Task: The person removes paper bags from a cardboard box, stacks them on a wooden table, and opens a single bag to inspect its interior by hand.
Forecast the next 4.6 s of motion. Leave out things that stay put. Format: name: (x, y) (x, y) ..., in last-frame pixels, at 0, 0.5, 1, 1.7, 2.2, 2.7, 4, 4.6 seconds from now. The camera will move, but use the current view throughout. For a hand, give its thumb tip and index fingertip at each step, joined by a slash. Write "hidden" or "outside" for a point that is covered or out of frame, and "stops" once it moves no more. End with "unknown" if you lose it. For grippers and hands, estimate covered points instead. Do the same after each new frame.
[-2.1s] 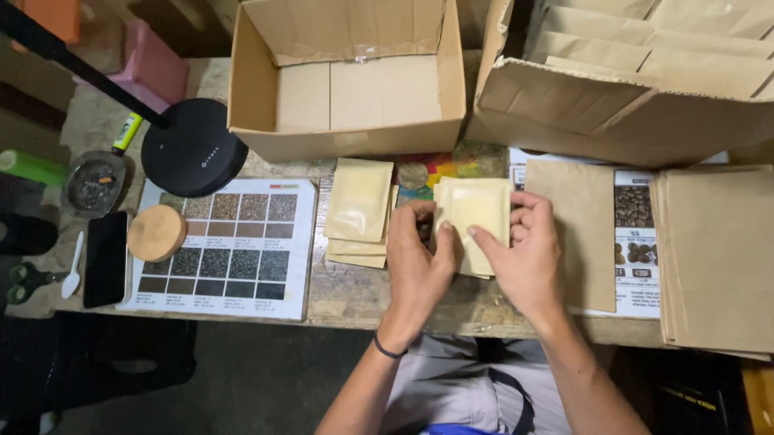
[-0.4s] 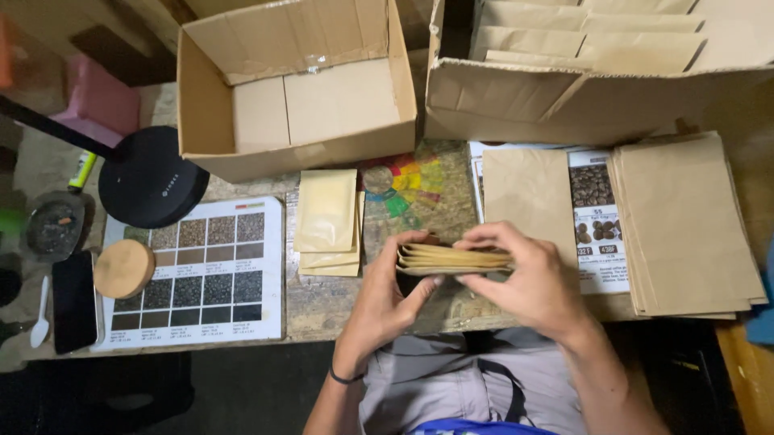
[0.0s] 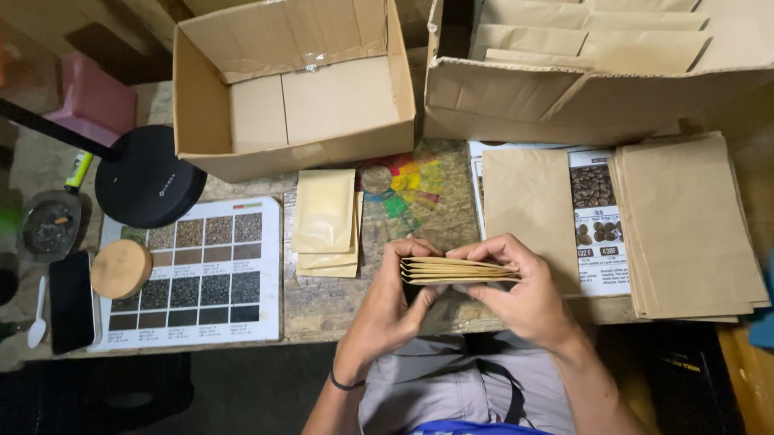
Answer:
stack of small yellowish sachets: (460, 271) (459, 270) (452, 263) (564, 232) (609, 229) (643, 238) (650, 273) (587, 309)
brown paper bag: (530, 221) (530, 221) (530, 221) (530, 221) (530, 221) (547, 211) (555, 215) (569, 216)
left hand: (440, 289)/(422, 260) (438, 290)/(427, 256) (446, 230)/(427, 202) (495, 236)/(487, 215) (519, 290)/(525, 271) (533, 283)/(546, 278) (555, 272)/(541, 273) (562, 247)/(562, 250)
right hand: (457, 288)/(473, 261) (458, 294)/(463, 259) (450, 262)/(451, 250) (564, 217)/(571, 221) (619, 219)/(610, 202) (666, 225)/(659, 205) (689, 274)/(642, 234) (588, 311)/(631, 254)

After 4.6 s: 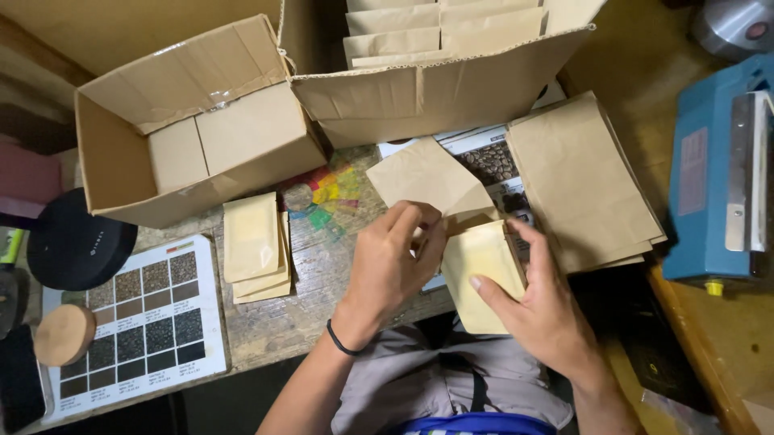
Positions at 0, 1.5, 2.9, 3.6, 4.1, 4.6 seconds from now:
stack of small yellowish sachets: (483, 275) (452, 297) (401, 233) hidden hidden hidden
brown paper bag: (432, 193) (414, 216) (395, 234) (410, 208) (414, 212) (378, 193)
left hand: (440, 223)/(437, 226) (414, 226)/(412, 215) (331, 234)/(398, 227) (378, 210)/(360, 209) (386, 199)/(377, 193) (319, 177)/(315, 191)
right hand: (482, 276)/(512, 216) (453, 269)/(474, 206) (442, 245)/(457, 250) (452, 206)/(460, 194) (452, 195)/(455, 192) (428, 256)/(432, 227)

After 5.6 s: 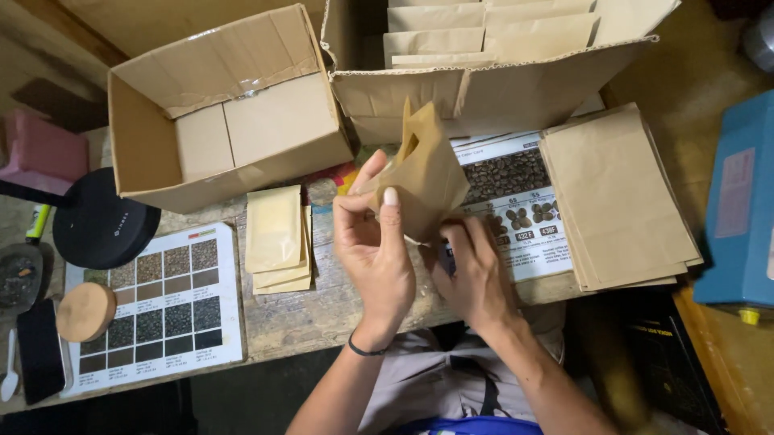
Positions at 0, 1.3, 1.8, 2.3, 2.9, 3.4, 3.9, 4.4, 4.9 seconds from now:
brown paper bag: (421, 179) (394, 182) (395, 186) (423, 212) (426, 226) (441, 235) (451, 248) (450, 245) (401, 217)
left hand: (390, 193)/(384, 202) (358, 217)/(352, 215) (343, 213)/(343, 209) (386, 231)/(384, 228) (425, 252)/(413, 221) (407, 248)/(411, 264) (399, 242)/(413, 245) (432, 250)/(426, 255) (376, 210)/(381, 226)
right hand: (436, 253)/(441, 240) (465, 226)/(468, 211) (471, 237)/(468, 242) (480, 230)/(495, 194) (453, 240)/(452, 215) (477, 237)/(468, 235) (486, 230)/(471, 224) (475, 235)/(468, 223) (442, 248)/(442, 217)

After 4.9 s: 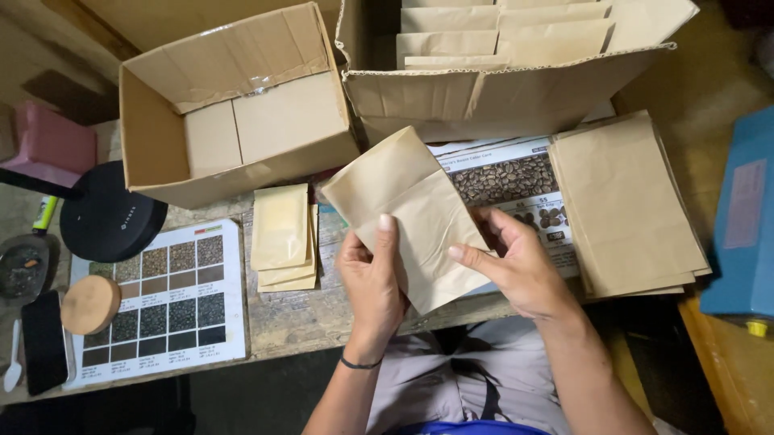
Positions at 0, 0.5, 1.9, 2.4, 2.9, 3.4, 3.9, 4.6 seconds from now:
brown paper bag: (409, 220) (437, 242) (462, 226) (462, 230) (459, 226) (461, 237) (465, 257) (472, 254)
left hand: (384, 213)/(388, 229) (421, 231)/(414, 253) (442, 276)/(444, 226) (417, 229)/(424, 241) (400, 222)/(387, 227) (428, 247)/(429, 233) (451, 253)/(457, 247) (460, 251)/(464, 249)
right hand: (449, 252)/(449, 221) (469, 229)/(466, 225) (481, 245)/(478, 226) (504, 216)/(490, 242) (505, 239)/(508, 226) (497, 237)/(499, 222) (477, 241)/(475, 244) (494, 238)/(496, 244)

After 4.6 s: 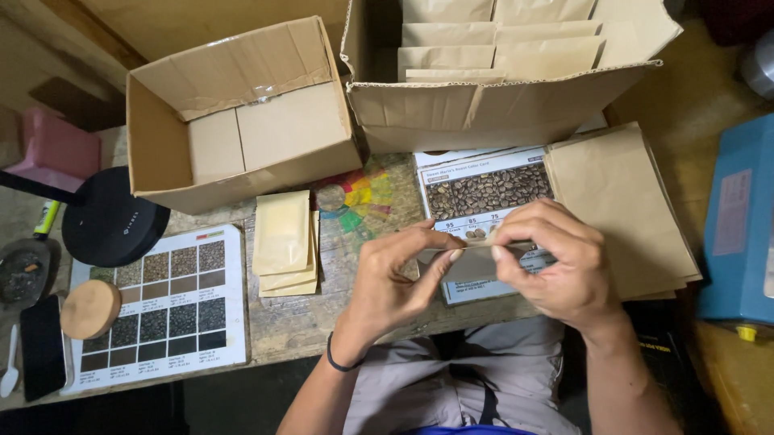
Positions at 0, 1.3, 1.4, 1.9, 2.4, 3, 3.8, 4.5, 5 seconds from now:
brown paper bag: (469, 257) (464, 254) (468, 257) (462, 243) (458, 254) (455, 245) (452, 252) (455, 250) (478, 291)
left hand: (458, 254)/(462, 252) (454, 268)/(449, 237) (451, 272)/(453, 251) (426, 277)/(446, 260) (460, 223)/(476, 196) (443, 220)/(462, 207) (462, 207)/(458, 208) (438, 277)/(437, 279) (456, 298)/(481, 269)
right hand: (490, 242)/(492, 247) (481, 260)/(480, 236) (480, 268)/(477, 248) (447, 299)/(453, 270) (478, 236)/(481, 206) (494, 244)/(471, 219) (441, 266)/(469, 253) (458, 258)/(457, 224) (514, 267)/(474, 250)

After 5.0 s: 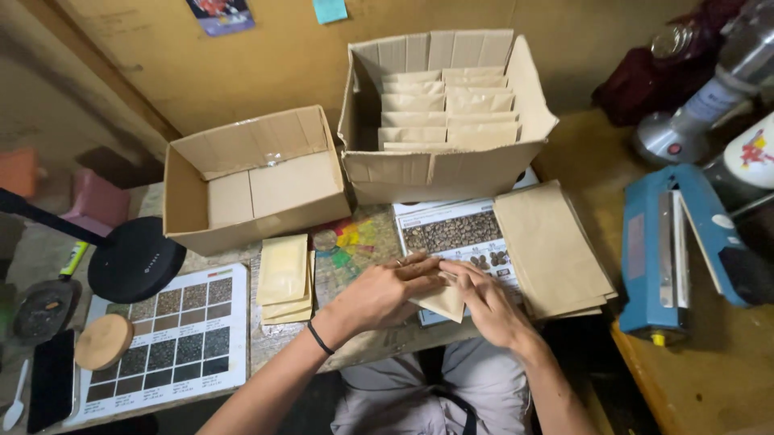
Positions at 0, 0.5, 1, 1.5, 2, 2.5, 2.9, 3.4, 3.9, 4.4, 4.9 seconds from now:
brown paper bag: (440, 294) (446, 274) (459, 258) (446, 262) (432, 250) (415, 75) (370, 87) (357, 129) (368, 144) stops
stack of small yellowish sachets: (285, 278) (285, 278) (285, 278) (285, 278) (285, 278) (285, 278) (285, 278) (285, 278) (285, 278) (285, 278) (308, 272)
left hand: (424, 302)/(443, 279) (443, 285)/(452, 279) (434, 246)/(442, 234) (399, 215)/(399, 236) (362, 217)/(368, 212) (338, 123)/(314, 120) (333, 133)/(332, 147) (317, 144)/(324, 158) (251, 255)/(240, 255) (296, 273)/(261, 270) (321, 272)/(286, 271)
right hand: (464, 274)/(438, 268) (461, 288)/(442, 256) (465, 263)/(460, 252) (440, 276)/(444, 265) (432, 254)/(430, 243) (395, 80)/(409, 86) (362, 94)/(371, 102) (351, 143)/(363, 147) (383, 134)/(382, 149) (419, 265)/(421, 276) (528, 255)/(524, 254)

